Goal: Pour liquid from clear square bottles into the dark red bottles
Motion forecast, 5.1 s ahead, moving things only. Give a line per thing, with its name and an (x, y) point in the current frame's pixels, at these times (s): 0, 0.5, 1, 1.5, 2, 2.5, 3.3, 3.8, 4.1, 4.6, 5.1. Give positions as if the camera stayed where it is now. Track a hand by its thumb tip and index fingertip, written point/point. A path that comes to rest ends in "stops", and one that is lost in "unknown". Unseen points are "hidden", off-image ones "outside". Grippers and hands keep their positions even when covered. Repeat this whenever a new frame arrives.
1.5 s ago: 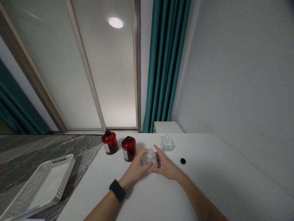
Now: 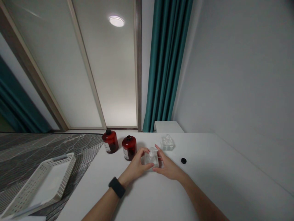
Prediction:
clear square bottle: (152, 160) (152, 160) (152, 160) (154, 162) (155, 164) stops
white pump cap with tube: (152, 153) (152, 153) (151, 153) (154, 153) (157, 153) (161, 147) (170, 148) stops
left hand: (152, 164)/(149, 155) (152, 163)/(150, 151) (149, 159)/(150, 149) (155, 167)/(151, 156) (157, 169)/(153, 156) stops
right hand: (152, 171)/(155, 145) (152, 170)/(155, 145) (153, 170)/(155, 145) (156, 158)/(157, 144) (154, 157)/(159, 141) (161, 148)/(163, 138) (166, 149)/(172, 140) (168, 147)/(172, 140) (164, 148)/(170, 139) stops

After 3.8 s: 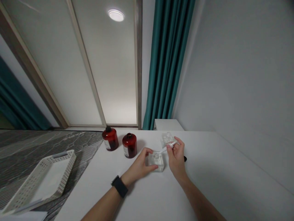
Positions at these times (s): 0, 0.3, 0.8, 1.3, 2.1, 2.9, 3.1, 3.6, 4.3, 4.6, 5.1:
white pump cap with tube: (170, 145) (169, 145) (169, 146) (168, 146) (171, 144) (170, 145) (170, 145) (169, 146) (186, 141) (183, 145) (181, 146)
right hand: (168, 145)/(173, 138) (165, 146)/(171, 137) (166, 147)/(171, 136) (166, 147)/(170, 138) (167, 146)/(171, 136) (167, 145)/(173, 136) (166, 146)/(171, 137) (165, 147)/(169, 137) (184, 138)/(188, 132) (181, 143)/(183, 138) (178, 144)/(181, 140)

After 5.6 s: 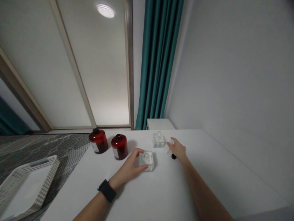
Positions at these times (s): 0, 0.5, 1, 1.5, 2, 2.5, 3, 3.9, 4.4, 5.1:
clear square bottle: (147, 161) (147, 161) (146, 161) (146, 162) (146, 162) (146, 162) (146, 161) (149, 155) (150, 154) (147, 157)
dark red bottle: (119, 147) (119, 147) (119, 147) (119, 147) (119, 147) (121, 146) (126, 149) (132, 155) (132, 152) (129, 157)
left hand: (146, 165)/(145, 155) (146, 165)/(144, 154) (144, 165)/(144, 152) (137, 158)/(140, 155) (122, 142)/(113, 134) (125, 144)/(118, 136) (130, 149)/(125, 138) (139, 159)/(133, 144) (139, 159)/(134, 142) (133, 168)/(132, 147)
right hand: (169, 143)/(170, 139) (168, 140)/(168, 136) (151, 153)/(148, 146) (150, 154)/(148, 147) (150, 154)/(148, 147) (147, 171)/(147, 150) (145, 170)/(147, 153) (143, 164)/(151, 143) (143, 161)/(152, 141) (143, 164)/(150, 140)

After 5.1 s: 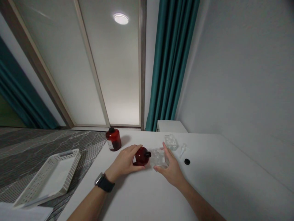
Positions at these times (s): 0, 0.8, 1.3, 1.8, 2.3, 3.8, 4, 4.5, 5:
right hand: (155, 166)/(162, 142) (154, 170)/(158, 148) (155, 169)/(158, 147) (156, 170)/(158, 147) (155, 170)/(158, 147) (156, 170)/(157, 145) (156, 169)/(156, 145) (157, 169)/(156, 144) (157, 168)/(155, 143)

